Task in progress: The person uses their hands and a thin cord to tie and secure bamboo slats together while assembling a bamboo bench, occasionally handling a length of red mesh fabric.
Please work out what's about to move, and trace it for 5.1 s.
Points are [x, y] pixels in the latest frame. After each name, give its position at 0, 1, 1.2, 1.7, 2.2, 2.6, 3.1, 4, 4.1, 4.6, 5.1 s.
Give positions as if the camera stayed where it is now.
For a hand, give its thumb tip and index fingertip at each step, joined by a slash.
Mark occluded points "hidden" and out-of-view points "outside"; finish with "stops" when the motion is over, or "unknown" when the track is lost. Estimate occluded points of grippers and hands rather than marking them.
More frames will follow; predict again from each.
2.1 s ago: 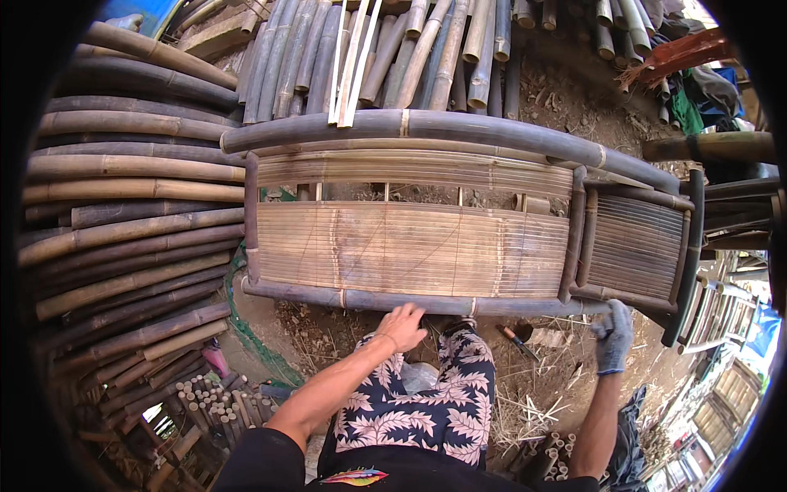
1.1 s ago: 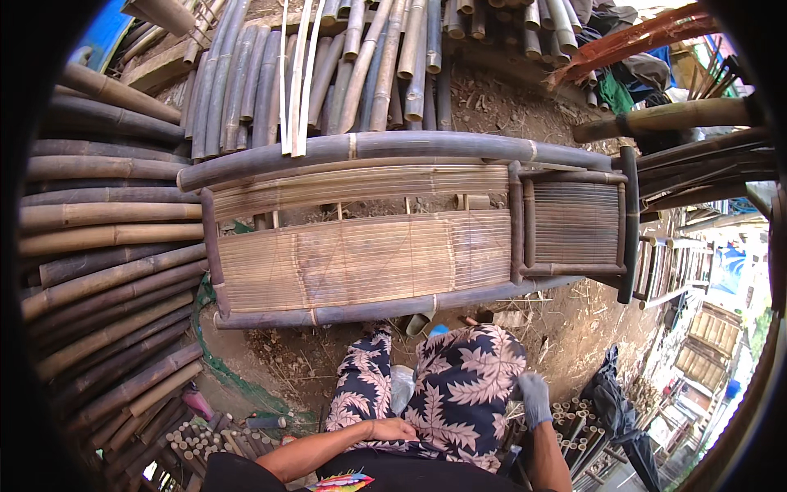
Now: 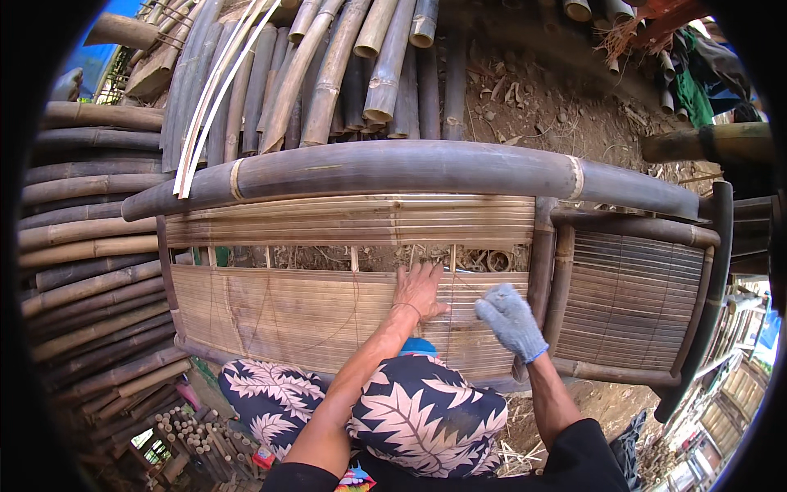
thin reddish-brown cord: [457, 293] [476, 285] [480, 293] [494, 315] [515, 354] [455, 281] [459, 284] [564, 344] [576, 300] [486, 300] [450, 293]
long thin bamboo slat: [344, 242] [339, 237] [320, 235] [309, 264] [354, 273] [354, 273] [354, 273] [354, 267] [354, 265] [352, 266] [349, 269]
left hand: [446, 309]/[441, 263] [369, 253]/[369, 242] [368, 242]/[370, 231] [384, 277]/[380, 267] [480, 307]/[492, 289] [426, 263]/[435, 253] [456, 274]/[458, 277] [450, 269]/[447, 269] [451, 266]/[448, 267] [446, 271]/[442, 274] [446, 271]/[444, 270]
right hand: [480, 305]/[486, 315] [507, 289]/[507, 285] [503, 251]/[506, 240] [503, 253]/[504, 252] [570, 381]/[567, 375] [485, 260]/[484, 260] [463, 298]/[465, 286] [622, 437]/[624, 440] [647, 428]/[650, 430] [535, 335]/[552, 318] [463, 297]/[468, 305]

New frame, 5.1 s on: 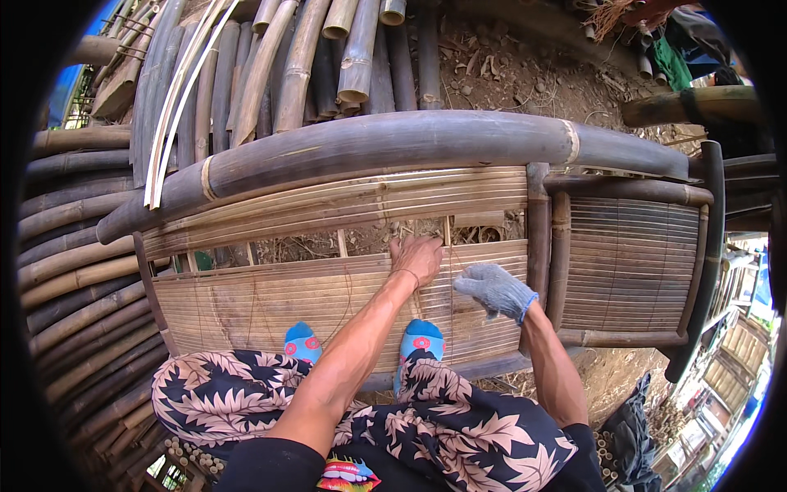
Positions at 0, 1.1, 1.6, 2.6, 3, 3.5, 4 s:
thin reddish-brown cord: [348, 295] [366, 272] [403, 288] [354, 250] [364, 257] [394, 321] [534, 323]
long thin bamboo slat: [339, 260] [311, 259] stops
left hand: [443, 250]/[440, 250] [393, 266]/[380, 260] [404, 293]/[404, 299] [349, 244]/[354, 242] [332, 247]/[335, 244] [361, 308]/[371, 290] [363, 276]/[358, 248]
right hand: [464, 276]/[470, 284] [574, 269]/[578, 274] [404, 270]/[396, 274] [368, 241]/[371, 238] [598, 273]/[594, 259] [497, 389]/[502, 385] [674, 453]/[680, 446]

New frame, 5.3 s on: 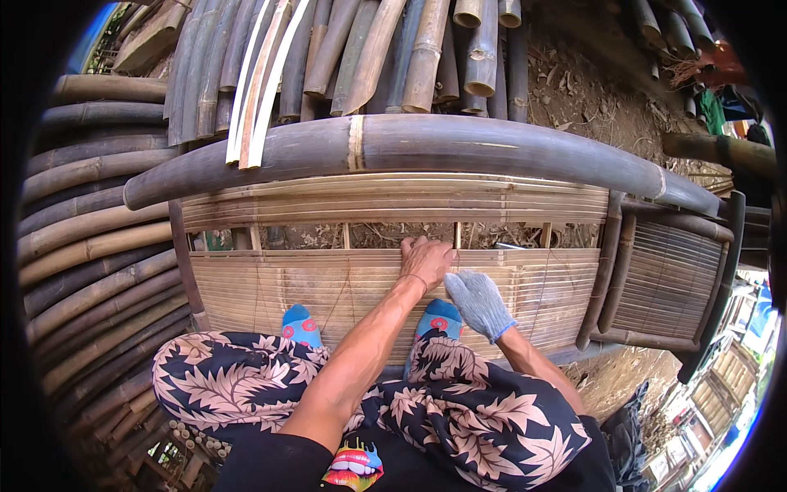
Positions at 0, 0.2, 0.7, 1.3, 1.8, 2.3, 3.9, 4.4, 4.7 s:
thin reddish-brown cord: [453, 271] [472, 270] [478, 277] stops
thin reddish-brown cord: [344, 283] [344, 283] [341, 277] [370, 268] [361, 246] [353, 246] [369, 312] [404, 342] [460, 382]
left hand: [450, 254]/[445, 258] [449, 258]/[444, 259] [360, 268]/[351, 267] [383, 266]/[388, 244] [339, 244]/[339, 239] [348, 240]/[347, 240] [286, 283]/[294, 286] [331, 329]/[336, 327] [396, 422]/[407, 420]
right hand: [449, 292]/[459, 296] [488, 289]/[491, 300] [628, 304]/[636, 302] [391, 271]/[390, 269] [401, 231]/[406, 233] [387, 233]/[390, 225] [490, 368]/[513, 356] [520, 382]/[525, 386] [576, 405]/[582, 408]

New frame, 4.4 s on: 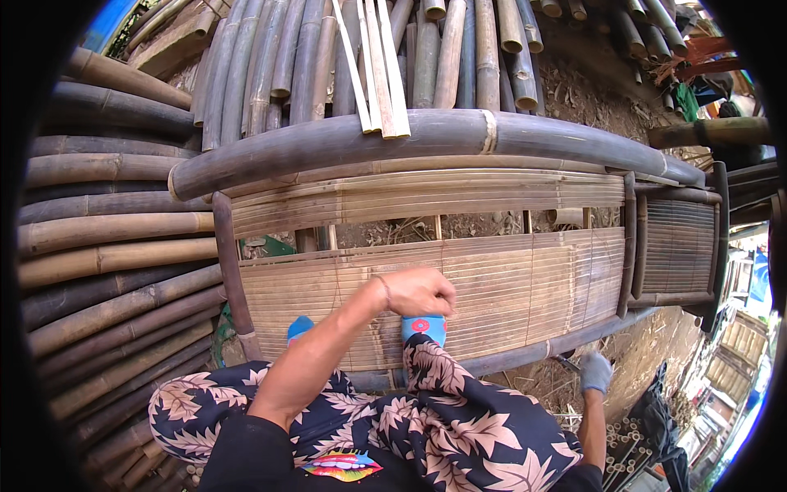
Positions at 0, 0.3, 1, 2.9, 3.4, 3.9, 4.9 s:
thin reddish-brown cord: [498, 326] [542, 361] [450, 254] hidden [394, 265] stops
thin reddish-brown cord: [336, 283] [336, 283] [336, 283] [386, 260] [405, 239] [352, 249] [420, 301]
left hand: [451, 312]/[449, 313] [534, 386]/[537, 385] [435, 247]/[427, 249] [391, 284]/[393, 248] [332, 244]/[315, 236] [313, 248]/[312, 246] [399, 307]/[405, 285]
right hand: [583, 358]/[587, 361] [627, 373]/[632, 375] [455, 262]/[464, 272] [395, 260]/[395, 268] [503, 217]/[509, 221] [364, 240]/[371, 242] [519, 376]/[521, 377]

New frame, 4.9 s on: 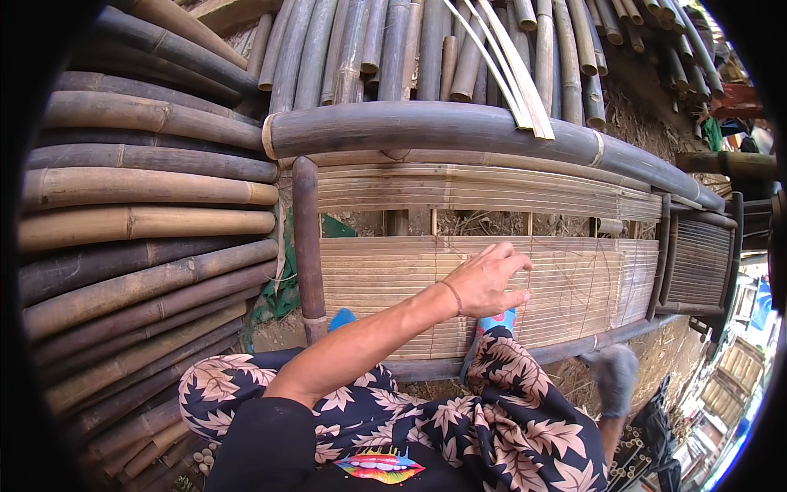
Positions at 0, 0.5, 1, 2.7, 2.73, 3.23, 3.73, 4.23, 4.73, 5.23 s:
thin reddish-brown cord: [529, 289] [564, 308] [499, 217] [498, 250] [500, 256] [541, 273] [480, 216] [434, 230] [451, 230] [491, 274]
left hand: [517, 293]/[519, 273] [578, 391]/[576, 386] [426, 219]/[425, 222] [402, 235]/[398, 231] [403, 235]/[399, 228] [473, 280]/[478, 271] [388, 213]/[394, 207] [424, 222]/[422, 223] [417, 230]/[419, 234] [417, 217]/[414, 219]
right hand: [595, 357]/[598, 357] [589, 303]/[590, 301] [540, 202]/[533, 226] [575, 268]/[568, 277] [580, 289]/[576, 300] [698, 295]/[707, 286] [573, 218]/[571, 222] [442, 229]/[441, 229] [521, 230]/[544, 196] [611, 343]/[609, 349]

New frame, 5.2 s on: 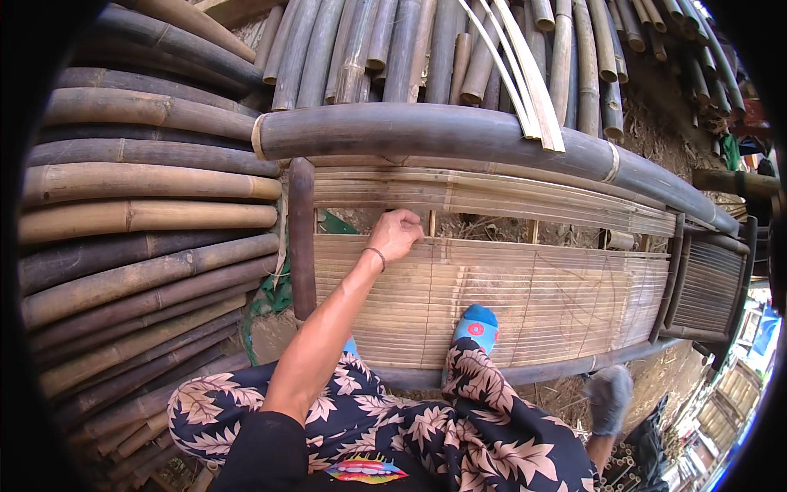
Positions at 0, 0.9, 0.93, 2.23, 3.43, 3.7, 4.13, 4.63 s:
thin reddish-brown cord: [553, 271] [553, 271] [553, 271] [553, 271] [576, 308] [616, 274] [551, 237] [598, 253]
thin reddish-brown cord: [492, 289] [448, 243] [447, 245] [432, 279] [432, 279] [432, 279] [432, 279] hidden
left hand: [420, 222]/[418, 224] [430, 239]/[426, 234] [431, 240]/[427, 236] [477, 236]/[482, 230] [528, 255]/[533, 252] [502, 241]/[501, 239] [510, 243]/[509, 239] [490, 242]/[492, 243]
right hand: [608, 372]/[606, 378] [458, 256]/[469, 253] [457, 258]/[468, 259] [586, 414]/[586, 418] [579, 381]/[573, 381] [681, 320]/[678, 315] [563, 247]/[565, 225] [658, 270]/[653, 271]

